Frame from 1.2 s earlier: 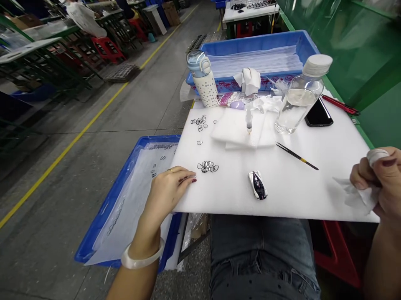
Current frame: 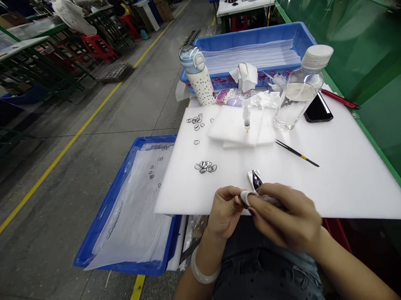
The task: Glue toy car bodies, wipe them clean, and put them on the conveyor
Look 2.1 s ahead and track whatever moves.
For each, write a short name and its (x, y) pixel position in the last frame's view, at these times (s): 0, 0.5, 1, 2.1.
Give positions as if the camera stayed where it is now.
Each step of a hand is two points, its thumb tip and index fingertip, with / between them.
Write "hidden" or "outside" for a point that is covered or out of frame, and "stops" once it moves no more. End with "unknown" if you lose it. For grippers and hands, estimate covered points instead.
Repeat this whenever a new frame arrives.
white wiping cloth: (249, 198) (277, 182) (272, 184) (271, 185)
left hand: (244, 198)/(242, 194) (253, 192)/(250, 185) (261, 190)/(261, 183) (254, 193)/(258, 177)
right hand: (259, 205)/(249, 197) (284, 184)/(276, 185) (267, 184)/(264, 183) (267, 185)/(265, 184)

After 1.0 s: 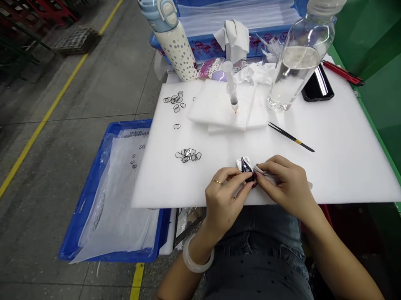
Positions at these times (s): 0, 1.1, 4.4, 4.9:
white wiping cloth: (263, 172) (257, 162) (317, 143) (317, 143)
left hand: (251, 179)/(251, 173) (243, 183)/(248, 165) unknown
right hand: (258, 173)/(254, 171) (257, 174)/(256, 173) (400, 145)/(395, 143) unknown

